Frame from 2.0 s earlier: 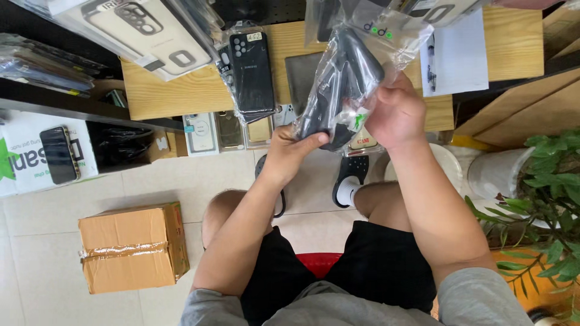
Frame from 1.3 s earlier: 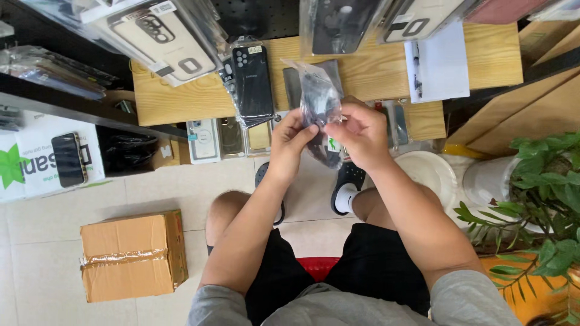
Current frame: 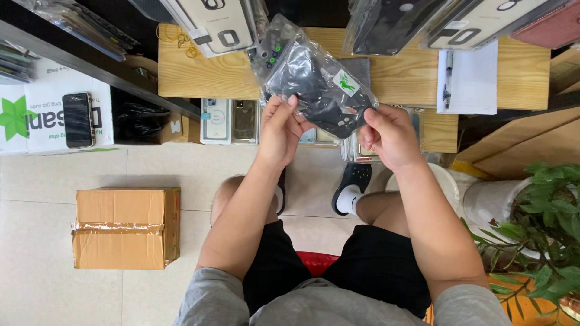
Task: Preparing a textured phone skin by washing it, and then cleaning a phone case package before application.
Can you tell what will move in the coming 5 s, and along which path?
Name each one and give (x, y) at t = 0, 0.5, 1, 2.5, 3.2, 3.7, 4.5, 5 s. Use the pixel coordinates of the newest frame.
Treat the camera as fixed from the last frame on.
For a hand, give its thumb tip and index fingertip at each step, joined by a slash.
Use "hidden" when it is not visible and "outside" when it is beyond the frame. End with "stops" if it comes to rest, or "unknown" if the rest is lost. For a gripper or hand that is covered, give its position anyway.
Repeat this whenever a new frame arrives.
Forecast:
dark textured phone skin in clear bag with green sticker: (319, 89) (331, 93) (315, 83) (318, 87) (322, 86) (335, 104) (373, 92) (531, 75)
left hand: (295, 100)/(297, 97) (308, 102)/(309, 95) (290, 93)/(297, 90) (292, 102)/(289, 102) (287, 98)/(291, 88) (301, 125)/(307, 103) (316, 106)/(319, 100) (344, 144)/(341, 130)
right hand: (367, 110)/(370, 126) (372, 101)/(370, 104) (352, 135)/(377, 122) (434, 109)/(450, 101) (444, 118)/(374, 103) (350, 148)/(353, 108) (422, 108)/(421, 106) (547, 112)/(543, 116)

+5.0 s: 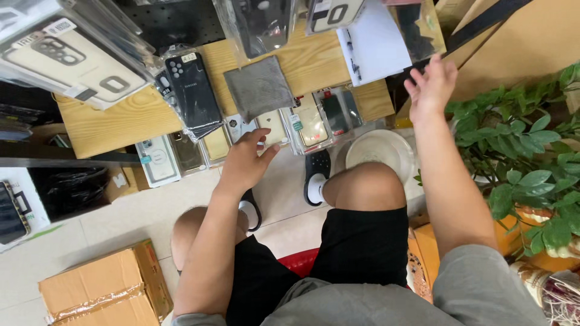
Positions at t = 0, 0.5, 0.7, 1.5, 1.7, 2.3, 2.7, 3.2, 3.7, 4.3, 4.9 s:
black Samsung A52 case in clear sleeve: (194, 91) (194, 91) (194, 91) (194, 91) (194, 91) (186, 93) (156, 99) (155, 100) (226, 116) (222, 133) (232, 122)
stack of dark phone cases in sleeves: (178, 99) (178, 99) (178, 99) (178, 99) (178, 99) (168, 102) (144, 108) (142, 119) stops
left hand: (276, 146)/(269, 133) (273, 154)/(269, 138) (272, 159)/(268, 142) (246, 151)/(237, 123) (249, 144)/(234, 121) (227, 123)/(184, 101) (190, 130)/(151, 109) (182, 125)/(149, 112) (258, 143)/(214, 125) (211, 143)/(215, 126) (221, 145)/(224, 116)
right hand: (438, 58)/(440, 61) (371, 69)/(377, 51) (366, 67)/(374, 54) (254, 131)/(247, 106) (268, 132)/(257, 112) (244, 148)/(238, 138) (251, 156)/(246, 142) (256, 139)/(253, 123) (242, 128)/(243, 130) (251, 142)/(238, 132) (260, 133)/(248, 124)

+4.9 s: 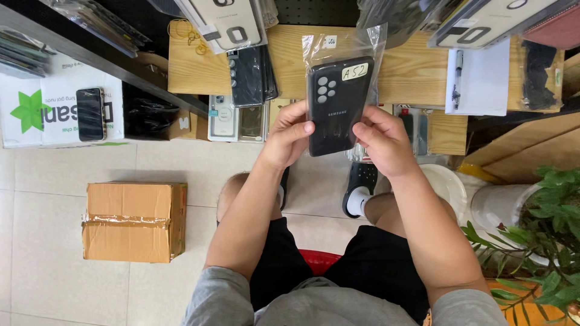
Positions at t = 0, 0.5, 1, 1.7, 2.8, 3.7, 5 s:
black Samsung A52 case in clear sleeve: (337, 106) (332, 95) (312, 102) (325, 103) (297, 96) (326, 108) (334, 120)
gray cleaning cloth: (354, 84) (354, 84) (354, 84) (354, 84) (350, 83) (346, 110) (402, 109)
left hand: (314, 124)/(326, 98) (314, 101)/(309, 83) (314, 106)/(321, 89) (312, 108)/(316, 88) (290, 103)/(290, 88) (321, 119)/(319, 85) (326, 132)/(319, 91)
right hand: (353, 126)/(345, 113) (348, 116)/(345, 102) (319, 152)/(317, 118) (319, 153)/(325, 128) (368, 92)/(386, 102) (331, 132)/(349, 112) (412, 130)/(402, 105)

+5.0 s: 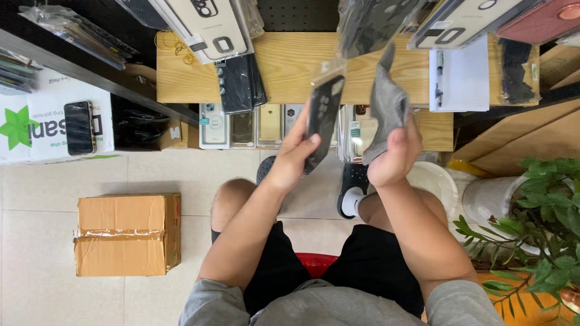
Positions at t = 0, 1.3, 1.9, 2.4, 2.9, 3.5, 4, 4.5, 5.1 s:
black Samsung A52 case in clear sleeve: (322, 120) (266, 90) (298, 119) (325, 142) (325, 131) (323, 150) (309, 154) (290, 118) (308, 103)
gray cleaning cloth: (388, 107) (314, 145) (339, 119) (347, 126) (354, 125) (357, 118) (306, 118) (295, 127) (315, 108)
left hand: (315, 133)/(306, 93) (262, 105)/(245, 69) (335, 156)/(343, 123) (333, 153)/(341, 128) (326, 144)/(332, 106) (332, 148)/(331, 113) (283, 117)/(313, 106) (267, 120)/(279, 89) (291, 136)/(292, 89)
right hand: (398, 127)/(388, 103) (329, 147)/(325, 124) (326, 162)/(316, 134) (339, 135)/(341, 100) (366, 144)/(352, 112) (364, 116)/(354, 99) (298, 160)/(289, 125) (280, 166)/(278, 130) (294, 144)/(295, 112)

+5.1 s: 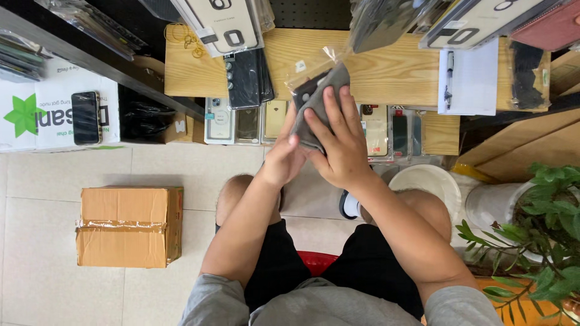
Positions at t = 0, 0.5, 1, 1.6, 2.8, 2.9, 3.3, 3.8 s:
black Samsung A52 case in clear sleeve: (317, 101) (268, 94) (279, 96) (300, 111) (305, 110) (311, 113) (265, 95) (316, 147)
gray cleaning cloth: (324, 107) (311, 124) (348, 125) (344, 118) (363, 117) (368, 114) (325, 144) (328, 107)
left hand: (298, 134)/(301, 87) (257, 106)/(272, 87) (276, 106)/(281, 98) (297, 120)/(303, 108) (306, 121)/(315, 115) (313, 121)/(321, 115) (265, 106)/(267, 93) (306, 134)/(313, 110)
right hand: (301, 142)/(304, 111) (297, 148)/(285, 134) (359, 119)/(356, 120) (343, 126)/(341, 97) (362, 123)/(353, 131) (364, 127)/(357, 133) (339, 135)/(333, 138) (331, 146)/(317, 111)

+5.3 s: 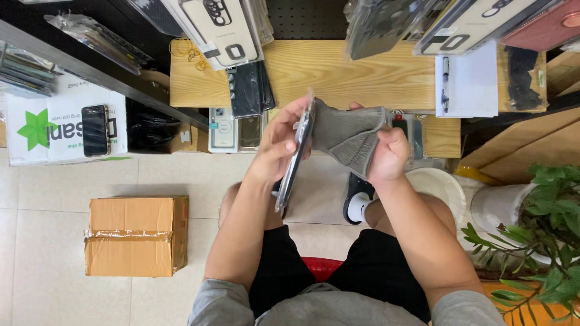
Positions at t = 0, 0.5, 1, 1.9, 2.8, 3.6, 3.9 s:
black Samsung A52 case in clear sleeve: (295, 156) (296, 136) (303, 131) (288, 123) (323, 145) (332, 153) (321, 174)
gray cleaning cloth: (349, 136) (340, 126) (318, 122) (316, 164) (362, 115) (365, 123) (331, 125)
left hand: (292, 148)/(307, 99) (307, 126)/(275, 83) (307, 116)/(281, 80) (289, 106)/(269, 77) (328, 160)/(335, 110) (323, 163)/(339, 117) (318, 157)/(330, 111)
right hand: (374, 139)/(352, 102) (351, 121)/(351, 121) (320, 149)/(312, 124) (314, 166)/(307, 147) (375, 138)/(365, 111) (376, 121)/(364, 103) (336, 164)/(324, 131)

